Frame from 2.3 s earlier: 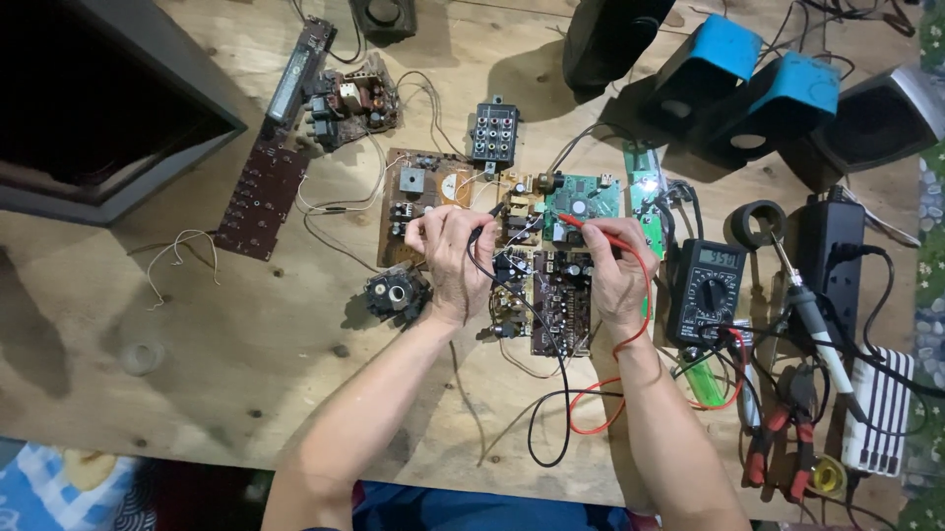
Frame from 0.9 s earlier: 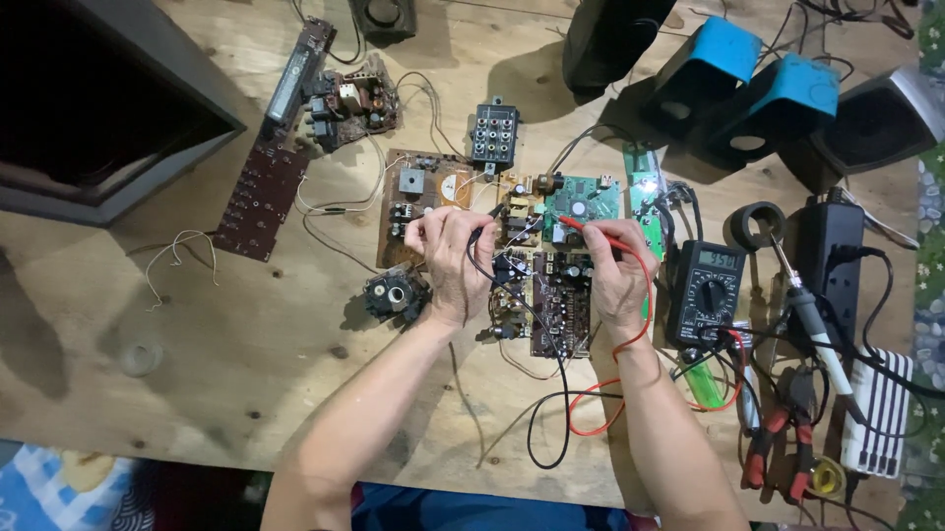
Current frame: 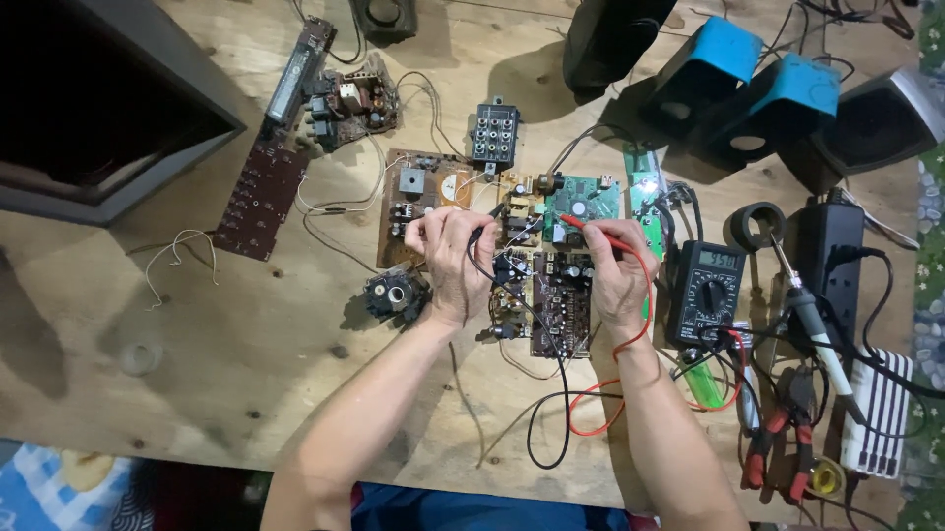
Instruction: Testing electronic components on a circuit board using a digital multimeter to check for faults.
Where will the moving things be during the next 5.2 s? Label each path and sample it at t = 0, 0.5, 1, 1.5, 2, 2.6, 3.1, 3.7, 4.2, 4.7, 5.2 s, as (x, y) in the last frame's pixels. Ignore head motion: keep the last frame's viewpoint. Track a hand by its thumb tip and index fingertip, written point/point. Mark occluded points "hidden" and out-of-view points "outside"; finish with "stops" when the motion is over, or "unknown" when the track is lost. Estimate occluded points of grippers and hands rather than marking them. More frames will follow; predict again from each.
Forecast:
red multimeter probe: (591, 230) (590, 230) (589, 230) (592, 228) (588, 230) (594, 234) (598, 235) (604, 233) stops
black multimeter probe: (492, 215) (492, 215) (492, 215) (492, 215) (493, 215) (489, 224) (516, 277) (519, 289) (515, 285) (507, 283) (520, 274)
left hand: (494, 223)/(489, 224) (494, 223)/(489, 225) (494, 223)/(490, 225) (494, 223)/(489, 225) (494, 223)/(489, 225) (492, 234)/(490, 231) (525, 280)/(520, 275) (536, 284)/(535, 282) (530, 284)/(528, 282) (520, 282)/(515, 290) (525, 282)/(524, 282)
right hand: (588, 223)/(589, 224) (586, 223)/(589, 225) (586, 224)/(588, 224) (589, 221)/(589, 220) (587, 225)/(588, 226) (592, 226)/(591, 226) (607, 224)/(605, 231) (612, 219)/(605, 230) (621, 219)/(610, 233) (624, 219)/(612, 234) (612, 216)/(610, 227)

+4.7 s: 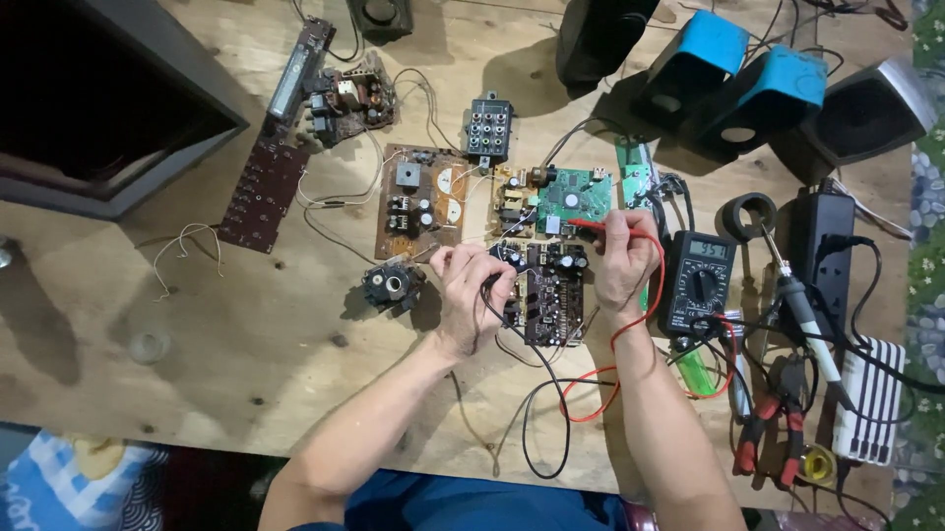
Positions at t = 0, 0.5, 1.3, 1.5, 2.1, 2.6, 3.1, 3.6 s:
red multimeter probe: (602, 226) (600, 226) (594, 222) (593, 222) (588, 221) stops
black multimeter probe: (501, 271) (513, 263) (524, 235) (528, 222) stops
left hand: (513, 270)/(509, 279) (518, 270)/(517, 271) (536, 244)/(539, 236) (536, 239)/(539, 231) stops
right hand: (615, 210)/(603, 225) (604, 207)/(603, 218) (596, 212)/(592, 217) (596, 211)/(591, 216) (590, 214)/(587, 217) (590, 212)/(587, 215) (589, 210)/(586, 213) (584, 217)/(581, 217)

